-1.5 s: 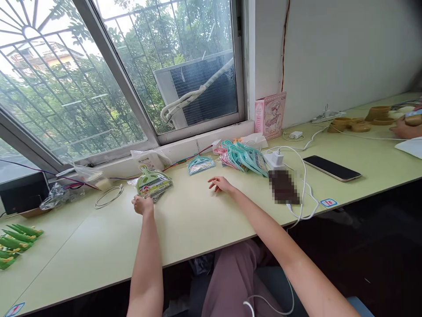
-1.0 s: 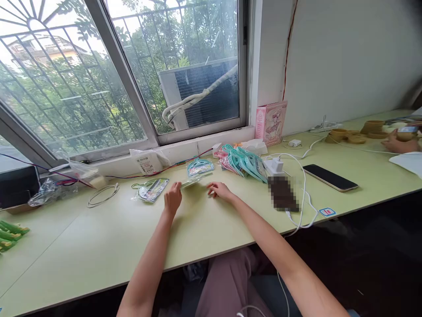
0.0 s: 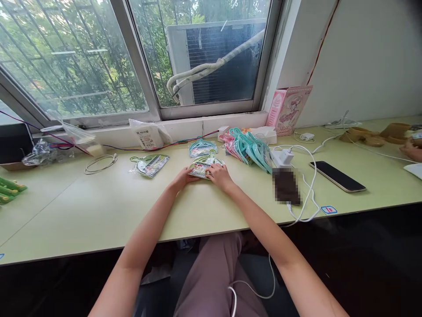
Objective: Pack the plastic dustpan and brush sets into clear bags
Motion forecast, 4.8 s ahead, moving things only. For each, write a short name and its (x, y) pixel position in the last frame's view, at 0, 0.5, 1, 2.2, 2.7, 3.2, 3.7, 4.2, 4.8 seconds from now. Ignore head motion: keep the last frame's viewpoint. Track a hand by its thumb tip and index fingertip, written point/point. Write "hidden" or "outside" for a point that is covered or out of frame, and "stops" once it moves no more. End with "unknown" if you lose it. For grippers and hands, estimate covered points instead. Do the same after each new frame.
green plastic dustpan: (207, 166) (201, 173) (198, 164) (203, 156) (205, 164) (201, 171) (197, 177) (205, 159) (206, 164)
green brush with gray bristles: (207, 166) (201, 173) (198, 164) (203, 156) (206, 164) (202, 171) (199, 177) (206, 159) (207, 164)
colorful paper label card: (202, 171) (197, 178) (199, 171) (208, 164) (211, 170) (208, 174) (205, 179) (213, 165) (214, 170)
clear plastic bag: (207, 166) (201, 172) (198, 163) (203, 156) (203, 164) (199, 171) (191, 178) (155, 169) (149, 173)
left hand: (195, 167)/(197, 167) (193, 170)/(195, 170) (188, 165)/(189, 166) (194, 168)/(194, 162) (189, 163)/(191, 166) (168, 156)/(171, 154) (179, 165)/(180, 167) (136, 167)/(125, 163) (194, 161)/(195, 162)
right hand: (207, 175)/(206, 173) (205, 181)/(203, 183) (209, 177)/(205, 180) (213, 165)/(212, 167) (213, 167)/(216, 167) (210, 171)/(214, 169) (206, 176)/(210, 172) (214, 163)/(221, 163) (214, 167)/(219, 166)

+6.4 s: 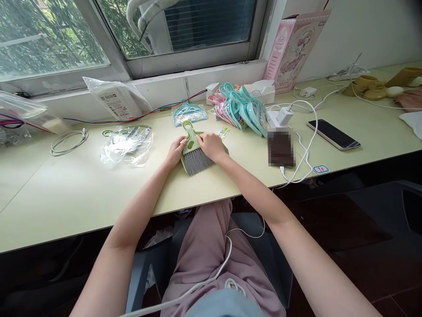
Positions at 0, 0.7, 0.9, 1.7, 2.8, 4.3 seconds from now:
green plastic dustpan: (196, 151) (185, 149) (183, 148) (172, 155) (172, 155) (173, 149)
green brush with gray bristles: (196, 151) (221, 139) (224, 132) (214, 148) (205, 147) (210, 145)
right hand: (197, 135)/(200, 142) (215, 121)/(207, 135) (224, 110)/(221, 124) (214, 130)/(214, 137) (203, 126)/(200, 136) (211, 130)/(207, 133)

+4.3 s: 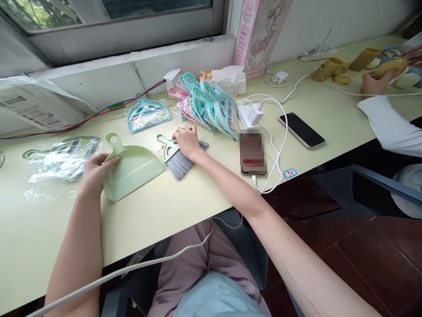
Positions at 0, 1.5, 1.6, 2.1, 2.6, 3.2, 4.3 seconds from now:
green plastic dustpan: (131, 169) (163, 176) (164, 174) (159, 177) (162, 176) (160, 169) (141, 154)
green brush with gray bristles: (179, 153) (166, 168) (166, 168) (159, 171) (161, 170) (162, 162) (143, 149)
colorful paper label card: (163, 151) hidden hidden hidden hidden hidden (181, 129)
left hand: (123, 160)/(117, 157) (154, 167)/(158, 152) (153, 165)/(157, 153) (148, 163)/(156, 156) (151, 162)/(154, 155) (147, 167)/(152, 152) (132, 154)/(128, 146)
right hand: (177, 136)/(174, 139) (165, 150)/(163, 136) (164, 153)/(162, 143) (160, 162)/(160, 158) (160, 160)/(161, 153) (174, 134)/(172, 139) (186, 123)/(192, 126)

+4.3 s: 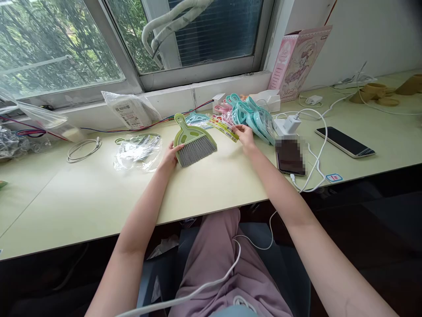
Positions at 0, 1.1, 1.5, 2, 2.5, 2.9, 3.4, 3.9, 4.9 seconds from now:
green plastic dustpan: (193, 144) (203, 149) (203, 145) stops
green brush with gray bristles: (193, 143) (203, 147) (203, 145) stops
colorful paper label card: (225, 129) (205, 150) (205, 154) (203, 152) (205, 151) stops
left hand: (185, 145)/(182, 140) (191, 142)/(194, 143) (198, 150)/(196, 142) (195, 151)/(193, 137) (194, 152)/(191, 137) (195, 154)/(191, 136) (195, 153)/(193, 134) (195, 155)/(197, 142) (199, 156)/(196, 138)
right hand: (229, 126)/(233, 129) (208, 140)/(213, 142) (211, 145)/(212, 146) (212, 146)/(211, 144) (213, 145)/(214, 140) stops

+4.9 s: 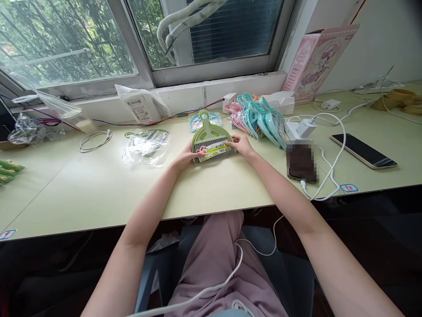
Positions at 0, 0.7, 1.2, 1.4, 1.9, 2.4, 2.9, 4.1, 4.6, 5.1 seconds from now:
green plastic dustpan: (212, 142) (212, 142) (211, 142) (211, 142) (211, 142) (209, 138) (212, 132) (224, 131) (212, 148) (211, 145)
green brush with gray bristles: (212, 141) (212, 141) (211, 141) (211, 141) (211, 141) (209, 137) (212, 131) (224, 130) (212, 147) (211, 144)
colorful paper label card: (214, 150) (214, 150) (213, 149) (213, 150) (213, 151) (211, 146) (216, 141) (228, 136) (218, 151) (216, 149)
clear plastic bag: (145, 150) (145, 150) (145, 150) (145, 150) (145, 150) (145, 150) (145, 150) (180, 136) (183, 135) (184, 127)
left hand: (206, 155)/(204, 136) (206, 156)/(205, 137) (204, 154)/(204, 137) (204, 155)/(204, 137) (203, 155)/(204, 137) (202, 151)/(199, 134) (207, 150)/(202, 134) (182, 151)/(189, 152) (176, 147)/(179, 147) (176, 139)/(180, 140)
right hand: (222, 142)/(225, 139) (222, 144)/(225, 140) (221, 145)/(225, 140) (221, 145)/(225, 140) (221, 148)/(223, 139) (221, 141)/(222, 137) (220, 140)/(220, 140) (232, 136)/(234, 135) (221, 147)/(221, 145) (220, 145)/(220, 144)

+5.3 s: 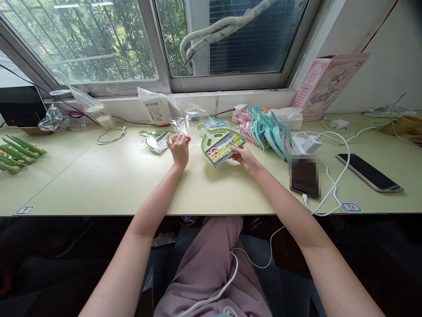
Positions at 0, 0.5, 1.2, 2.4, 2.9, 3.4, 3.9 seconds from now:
green plastic dustpan: (220, 145) (217, 146) (216, 146) (218, 156) (217, 148) (219, 141) (227, 136)
green brush with gray bristles: (220, 144) (217, 145) (216, 145) (218, 156) (217, 147) (219, 140) (227, 135)
colorful paper label card: (224, 151) (222, 152) (221, 153) (224, 158) (223, 154) (225, 148) (230, 144)
clear plastic bag: (192, 121) (191, 118) (193, 110) (170, 116) (195, 123) (197, 105) (205, 109)
left hand: (190, 140)/(193, 141) (196, 140)/(198, 142) (194, 138)/(195, 138) (177, 132)/(178, 133) (193, 135)/(194, 136) (182, 132)/(183, 121) (208, 144)/(211, 153)

